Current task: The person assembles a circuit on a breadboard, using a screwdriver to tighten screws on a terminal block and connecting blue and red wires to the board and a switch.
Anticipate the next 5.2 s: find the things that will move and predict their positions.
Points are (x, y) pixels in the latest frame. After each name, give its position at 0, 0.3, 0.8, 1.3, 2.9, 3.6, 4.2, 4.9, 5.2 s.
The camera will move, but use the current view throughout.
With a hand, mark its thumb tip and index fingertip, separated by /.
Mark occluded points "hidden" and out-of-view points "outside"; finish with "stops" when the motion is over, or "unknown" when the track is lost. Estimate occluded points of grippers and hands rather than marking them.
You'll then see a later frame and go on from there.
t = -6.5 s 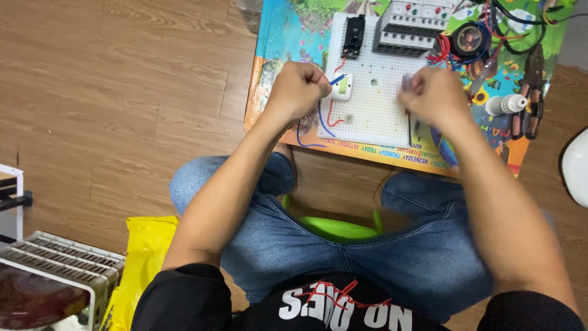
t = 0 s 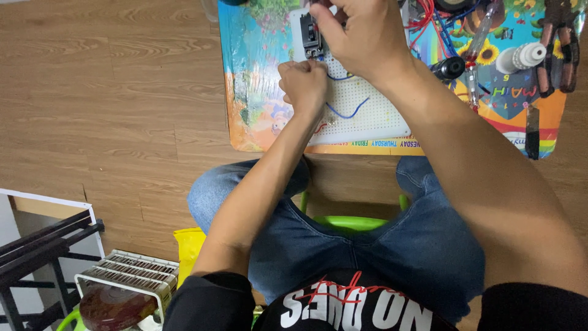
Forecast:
small screwdriver with clear and red handle: (318, 18) (325, 18) (326, 16) hidden (318, 26) (317, 26) (309, 27) (303, 26) (315, 33)
pair of joined blue wires: (333, 109) (330, 109) (333, 113) (328, 112) (336, 105) (339, 101) (346, 98) stops
left hand: (314, 64)/(315, 76) (318, 65)/(326, 73) (315, 68)/(309, 71) (315, 66)/(319, 75) (317, 63)/(320, 78) (319, 63)/(326, 67) stops
right hand: (313, 9)/(330, 17) (305, 15)/(299, 2) (309, 11)/outside (309, 20)/(298, 2) (322, 12)/outside (322, 10)/outside (320, 10)/(300, 2) (302, 25)/(292, 13) (326, 29)/(296, 8)

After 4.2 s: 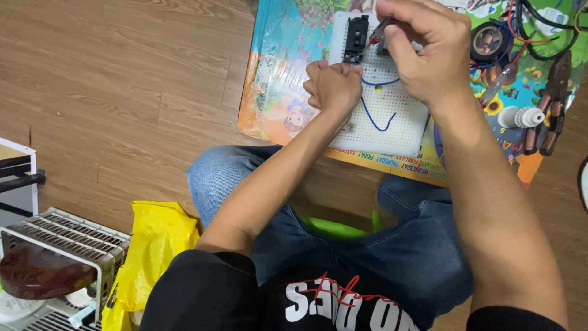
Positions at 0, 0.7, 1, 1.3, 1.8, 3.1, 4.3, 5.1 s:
small screwdriver with clear and red handle: (377, 36) (370, 32) (380, 43) (369, 34) (366, 39) (369, 38) (362, 51) (362, 52)
right hand: (393, 23)/(377, 9) (368, 31)/(367, 16) (390, 42)/(371, 13) (365, 29)/(365, 16) (358, 36)/(361, 19) (375, 34)/(359, 7) (363, 38)/(358, 9) (368, 36)/(357, 13)

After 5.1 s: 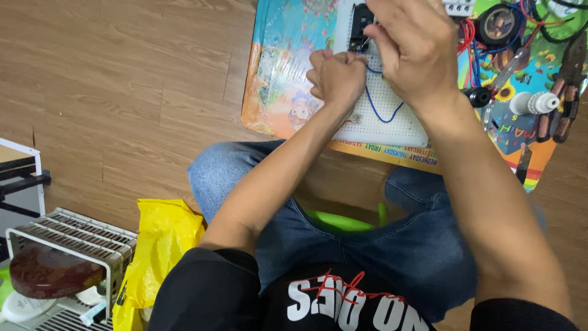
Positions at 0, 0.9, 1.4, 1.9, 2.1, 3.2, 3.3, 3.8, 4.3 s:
small screwdriver with clear and red handle: (370, 37) (377, 25) (378, 26) (376, 26) (381, 24) (376, 28) stops
right hand: (376, 19)/outside (386, 21)/(370, 2) (387, 24)/(373, 8) (383, 19)/(372, 5) (398, 20)/outside (389, 19)/(375, 6) stops

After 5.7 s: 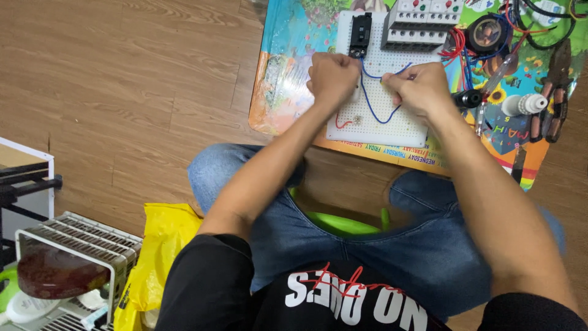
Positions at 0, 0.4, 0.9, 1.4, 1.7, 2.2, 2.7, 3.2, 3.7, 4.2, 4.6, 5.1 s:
small screwdriver with clear and red handle: (401, 90) (383, 106) (389, 96) (477, 71) (442, 86) (444, 84) (435, 86) (420, 94) (464, 85) (444, 84) (449, 81) (435, 77)
pair of joined blue wires: (367, 100) (361, 92) (360, 90) (371, 88) stops
left hand: (357, 61)/(355, 73) (329, 21)/(332, 21) (324, 16)/(324, 23) (293, 6)/(291, 32) (302, 14)/(293, 29) (302, 13)/(288, 29) (305, 20)/(292, 23) (359, 113)/(358, 116) (375, 153)/(394, 135) (390, 137)/(375, 97) (385, 126)/(373, 92) (386, 122)/(375, 109)
right hand: (384, 77)/(393, 98) (365, 107)/(373, 108) (376, 94)/(377, 98) (452, 62)/(449, 66) (427, 81)/(424, 82) (423, 79)/(430, 82) (429, 88)/(426, 84) (417, 97)/(416, 95) (444, 82)/(450, 79) (429, 83)/(433, 76) (434, 81)/(440, 80) (420, 78)/(424, 68)

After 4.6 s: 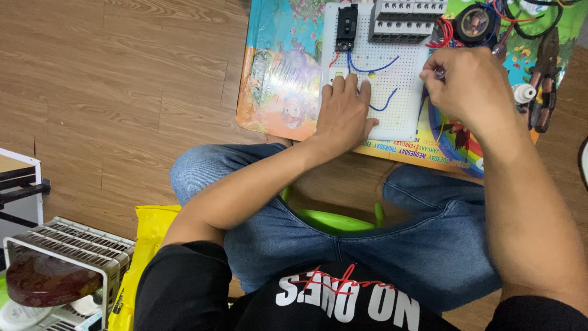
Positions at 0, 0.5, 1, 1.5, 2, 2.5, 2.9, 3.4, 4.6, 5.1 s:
small screwdriver with clear and red handle: (439, 74) (426, 70) (408, 69) (460, 67) (415, 106) (398, 110) (377, 110) (378, 91) (363, 113) hidden
pair of joined blue wires: (350, 70) (350, 70) (350, 70) (350, 70) (393, 92) (369, 101) (348, 93) (330, 102) (306, 106) (338, 107)
left hand: (377, 122)/(364, 88) (377, 118)/(365, 104) (378, 116)/(366, 101) (363, 87)/(352, 95) (353, 84)/(349, 84) (354, 77)/(356, 79) (337, 77)/(336, 87) (345, 91)/(334, 102) (330, 106)/(326, 84) (336, 116)/(337, 110)
right hand: (425, 74)/(430, 73) (410, 72)/(414, 62) (395, 67)/(395, 67) (436, 59)/(446, 76) (414, 107)/(411, 108) (393, 110)/(391, 103) (369, 110)/(372, 111) (357, 88)/(355, 89) (357, 111)/(354, 109) (348, 111)/(351, 114)

